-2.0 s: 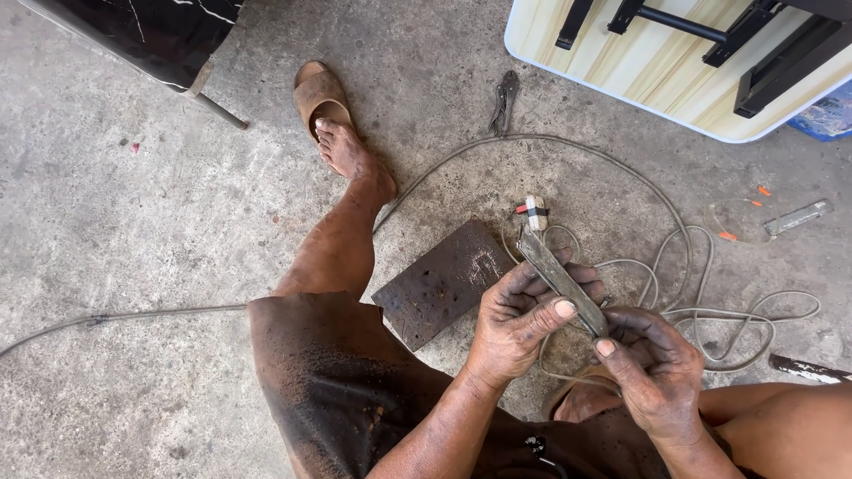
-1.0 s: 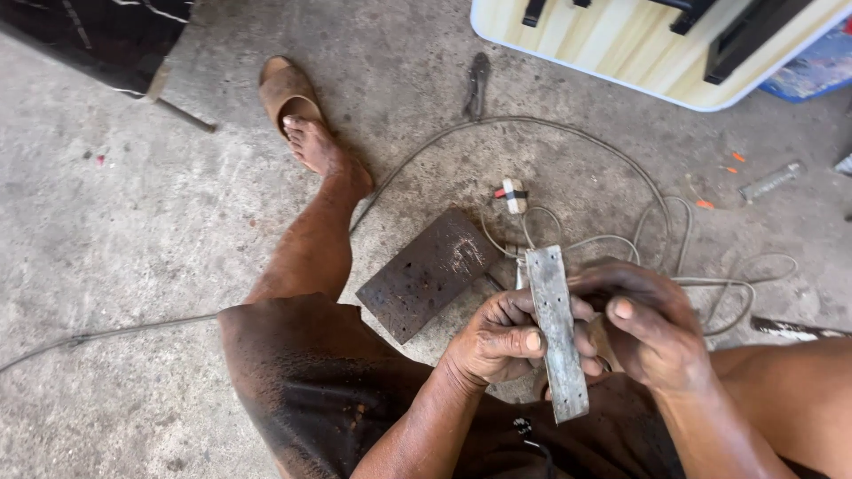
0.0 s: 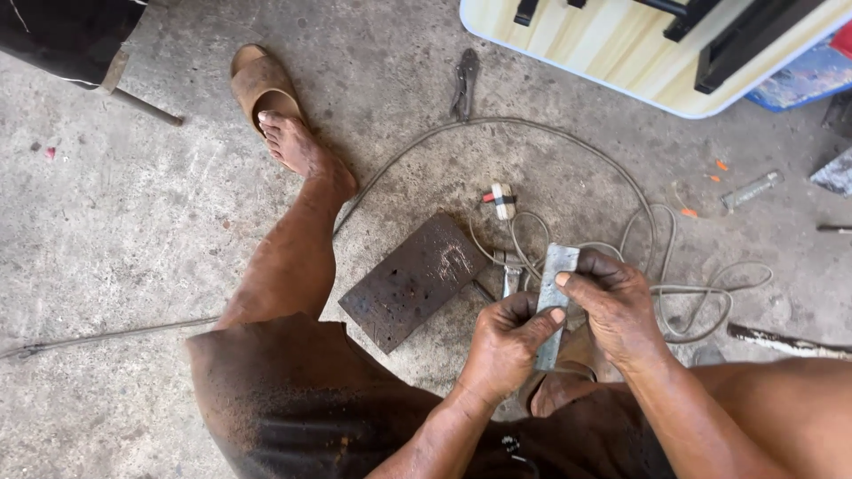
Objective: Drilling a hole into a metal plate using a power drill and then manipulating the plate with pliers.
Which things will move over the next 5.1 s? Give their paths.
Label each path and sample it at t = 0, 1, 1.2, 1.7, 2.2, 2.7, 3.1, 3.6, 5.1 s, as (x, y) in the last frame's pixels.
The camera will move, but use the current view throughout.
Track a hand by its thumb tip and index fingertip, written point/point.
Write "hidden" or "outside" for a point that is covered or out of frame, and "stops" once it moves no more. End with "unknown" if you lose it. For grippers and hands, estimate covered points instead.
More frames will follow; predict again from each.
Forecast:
flat galvanized metal strip: (554, 306) (446, 264) (439, 238) (498, 258) (554, 355) (544, 340) (547, 325) (571, 288) (590, 281)
steel locking pliers: (465, 87) (463, 100) (480, 107) (667, 269) (586, 385) (582, 385) (578, 367) (579, 337) (600, 326)
left hand: (557, 317)/(558, 321) (455, 271)/(457, 274) (450, 242)/(452, 246) (504, 275)/(504, 268) (549, 390)/(555, 350) (545, 394)/(539, 388) (545, 375)/(547, 351) (566, 331)/(565, 294) (537, 336)/(527, 303)
right hand: (565, 285)/(560, 271) (465, 127)/(467, 124) (495, 129)/(488, 124) (638, 302)/(639, 304) (569, 399)/(563, 352) (565, 391)/(565, 335) (566, 369)/(562, 328) (543, 343)/(552, 327) (560, 328)/(567, 319)

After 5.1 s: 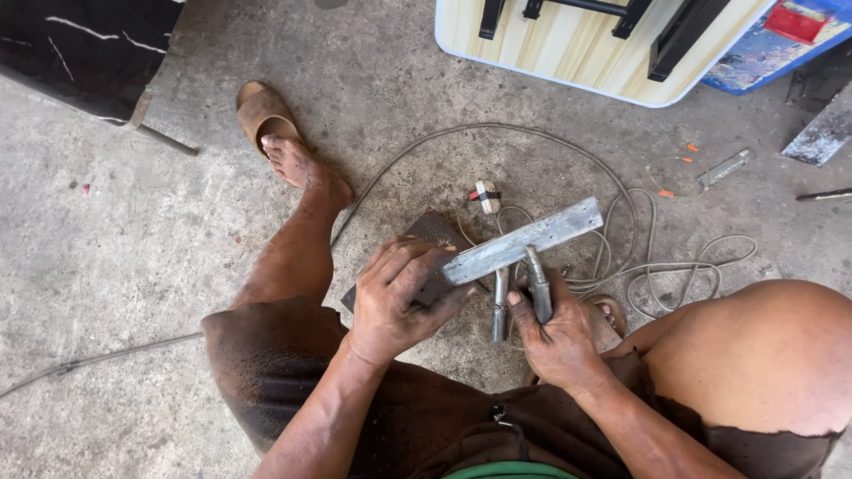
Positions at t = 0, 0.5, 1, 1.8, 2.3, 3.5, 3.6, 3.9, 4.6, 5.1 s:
flat galvanized metal strip: (522, 242) (521, 225) (532, 224) (533, 228) (580, 208) (525, 251) (523, 255) (523, 251) (583, 226) (564, 235)
steel locking pliers: (538, 285) (520, 297) (524, 300) (561, 256) (563, 271) (526, 286) (526, 288) (523, 288) (561, 278) (549, 281)
dark brown rectangular block: (423, 253) (423, 253) (423, 253) (423, 253) (423, 253) (423, 253) (423, 253) (423, 253) (414, 284) (411, 269)
left hand: (468, 285)/(452, 253) (529, 242)/(503, 212) (535, 245)/(510, 218) (497, 292)/(471, 248) (524, 408)/(523, 292) (529, 348)/(507, 311) (532, 349)/(509, 316) (526, 345)/(511, 327) (412, 334)/(422, 333) (384, 289)/(391, 318)
right hand: (511, 296)/(519, 290) (507, 306)/(524, 288) (508, 309)/(524, 292) (539, 282)/(549, 271) (545, 268)/(547, 268) (505, 290)/(505, 316) (500, 284)/(499, 313) (493, 281)/(496, 292) (552, 253)/(549, 261) (538, 263)/(535, 267)

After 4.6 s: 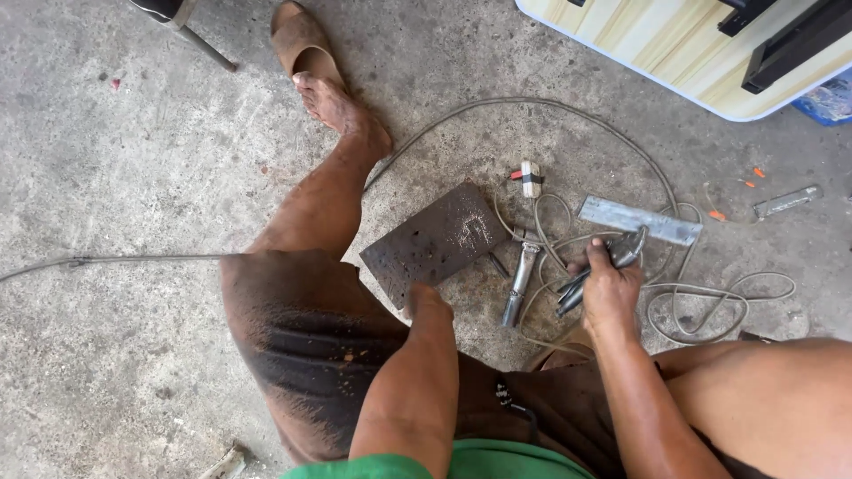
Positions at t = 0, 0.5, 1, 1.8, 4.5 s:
flat galvanized metal strip: (640, 221) (609, 224) (571, 223) (510, 220) (659, 305)
steel locking pliers: (602, 270) (583, 269) (568, 259) (515, 244) (628, 398)
dark brown rectangular block: (434, 245) (434, 227) (456, 175) (453, 187) (507, 195)
left hand: (424, 295)/(433, 294) (402, 244)/(403, 274) (421, 182)/(390, 207) (402, 187)/(382, 193) (614, 440)/(648, 473)
right hand: (598, 243)/(592, 250) (574, 248)/(570, 251) (550, 249)/(549, 259) (499, 246)/(502, 253) outside

